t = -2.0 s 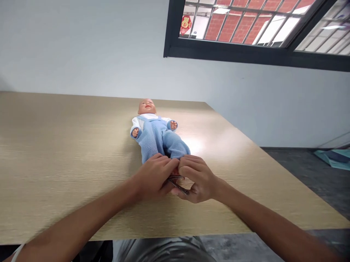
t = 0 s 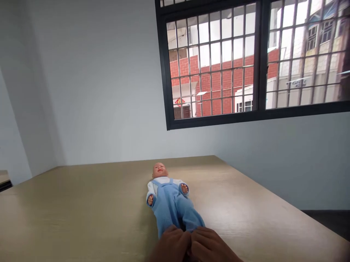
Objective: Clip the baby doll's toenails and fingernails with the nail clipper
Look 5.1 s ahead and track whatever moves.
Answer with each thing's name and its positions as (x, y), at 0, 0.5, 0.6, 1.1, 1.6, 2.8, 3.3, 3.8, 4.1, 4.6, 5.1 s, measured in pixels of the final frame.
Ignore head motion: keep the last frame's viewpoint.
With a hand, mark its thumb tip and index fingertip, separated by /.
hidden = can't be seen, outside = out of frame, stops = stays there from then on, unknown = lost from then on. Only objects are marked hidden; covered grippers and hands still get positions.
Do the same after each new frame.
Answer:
left hand: (195, 256)/(186, 250) (176, 180)/(173, 176) (176, 176)/(173, 174) (193, 253)/(185, 251) (189, 257)/(186, 252) outside/(190, 261) outside outside/(190, 261) outside/(189, 261) outside/(192, 261) outside/(190, 261)

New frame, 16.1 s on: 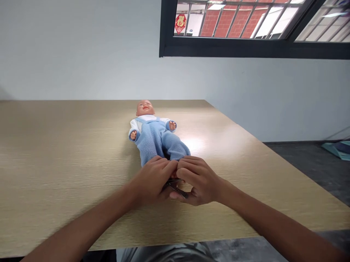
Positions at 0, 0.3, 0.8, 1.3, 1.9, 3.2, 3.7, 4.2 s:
right hand: (171, 193)/(182, 185) (170, 193)/(180, 185) (170, 193)/(178, 184) (167, 193)/(174, 183) (170, 190)/(180, 187) (176, 193)/(186, 188) (174, 199)/(184, 187) (174, 199)/(182, 187)

